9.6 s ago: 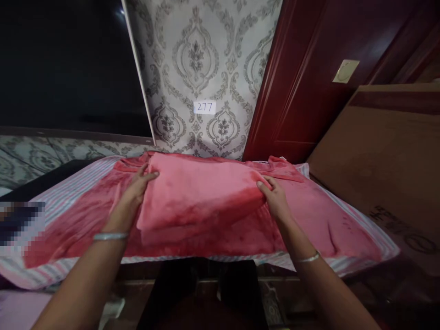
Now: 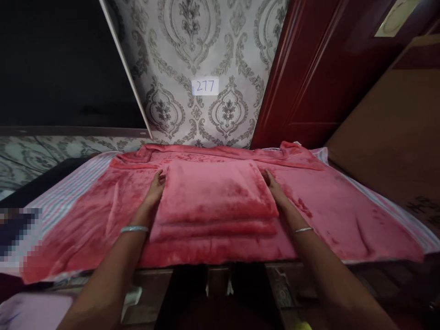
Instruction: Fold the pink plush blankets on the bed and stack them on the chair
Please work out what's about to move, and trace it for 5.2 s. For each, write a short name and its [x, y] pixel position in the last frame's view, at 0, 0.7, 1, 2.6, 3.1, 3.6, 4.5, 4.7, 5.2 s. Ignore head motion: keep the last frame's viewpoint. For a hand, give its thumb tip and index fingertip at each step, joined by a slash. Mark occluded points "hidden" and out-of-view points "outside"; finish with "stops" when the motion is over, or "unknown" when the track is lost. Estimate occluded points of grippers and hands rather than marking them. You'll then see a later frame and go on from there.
folded pink plush blanket: [214, 197] [214, 205] [213, 210] [215, 200] [216, 201] [215, 199] stops
left hand: [172, 180]/[164, 170] [168, 214]/[165, 207] [171, 202]/[165, 196] unknown
right hand: [258, 179]/[261, 168] [266, 209]/[265, 207] [262, 199]/[262, 195] [246, 166]/[246, 166] [248, 168]/[247, 172] [249, 169]/[246, 168] [260, 198]/[262, 187] [252, 187]/[255, 173] [226, 187]/[228, 174]

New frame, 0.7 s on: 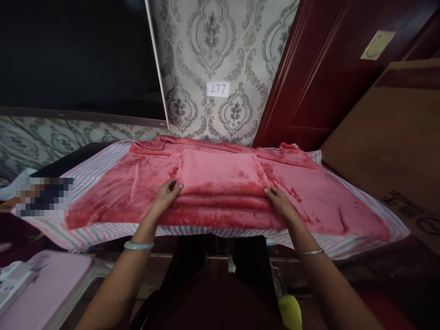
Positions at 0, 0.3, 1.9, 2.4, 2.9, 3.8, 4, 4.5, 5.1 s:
left hand: [182, 186]/[179, 182] [187, 174]/[181, 172] unknown
right hand: [263, 190]/[262, 191] [259, 180]/[260, 179] [248, 160]/[248, 160] [249, 161]/[248, 165] [250, 161]/[248, 161] [258, 185]/[260, 177] [252, 174]/[255, 163] [230, 174]/[232, 164] [230, 174]/[232, 164]

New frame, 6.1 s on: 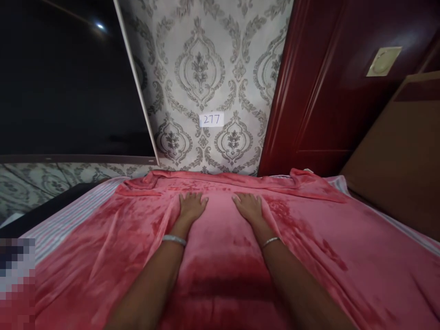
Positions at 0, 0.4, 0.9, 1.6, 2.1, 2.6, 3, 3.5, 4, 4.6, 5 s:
left hand: [206, 197]/[202, 192] [204, 199]/[201, 196] [189, 196]/[187, 194] [186, 196]/[186, 198] [203, 211]/[200, 196] [220, 250]/[221, 226] [221, 252]/[222, 226] [223, 246]/[220, 222] [213, 243]/[210, 222] [175, 246]/[172, 229] [175, 246]/[172, 230]
right hand: [234, 196]/[236, 195] [234, 198]/[235, 196] [244, 195]/[243, 193] [244, 197]/[243, 198] [237, 196]/[235, 189] [215, 209]/[213, 198] [218, 208]/[217, 197] [227, 238]/[228, 219] [230, 243]/[230, 223] [261, 247]/[259, 229] [265, 249]/[260, 232]

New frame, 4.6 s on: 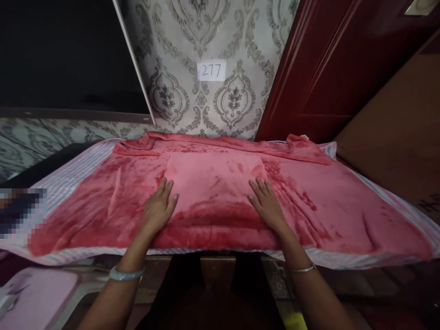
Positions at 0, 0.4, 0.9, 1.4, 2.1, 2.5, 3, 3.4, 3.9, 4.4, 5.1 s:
left hand: [176, 195]/[172, 182] [176, 194]/[171, 182] [196, 216]/[208, 202] [217, 224]/[223, 202] [220, 227]/[229, 207] [219, 227]/[229, 208] [219, 228]/[229, 207] [208, 226]/[214, 204] [202, 229]/[207, 208] [209, 231]/[206, 207] [202, 229]/[207, 207]
right hand: [250, 195]/[249, 183] [253, 195]/[250, 185] [239, 216]/[226, 200] [235, 212]/[226, 201] [207, 170]/[206, 160] [207, 166]/[207, 157] [207, 166]/[207, 158] [198, 178]/[195, 165] [187, 180]/[183, 167] [186, 170]/[186, 159] [185, 169]/[185, 158]

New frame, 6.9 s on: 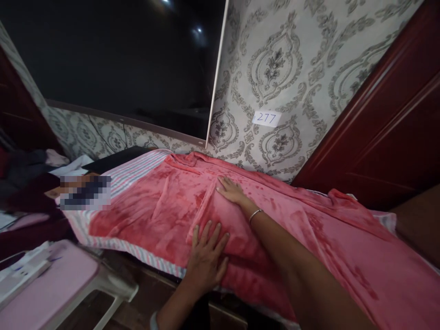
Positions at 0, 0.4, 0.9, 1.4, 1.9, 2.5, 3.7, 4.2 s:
left hand: [223, 255]/[229, 235] [221, 254]/[226, 234] [210, 248]/[217, 233] [212, 249]/[217, 233] [210, 248]/[216, 232] [212, 245]/[218, 228] [283, 276]/[294, 257] [290, 280]/[293, 256]
right hand: [216, 188]/[218, 178] [212, 218]/[204, 208] [205, 205]/[203, 193] [203, 189]/[204, 185] [204, 187]/[204, 184] [252, 216]/[246, 205] [271, 199]/[269, 192] [271, 199]/[270, 191]

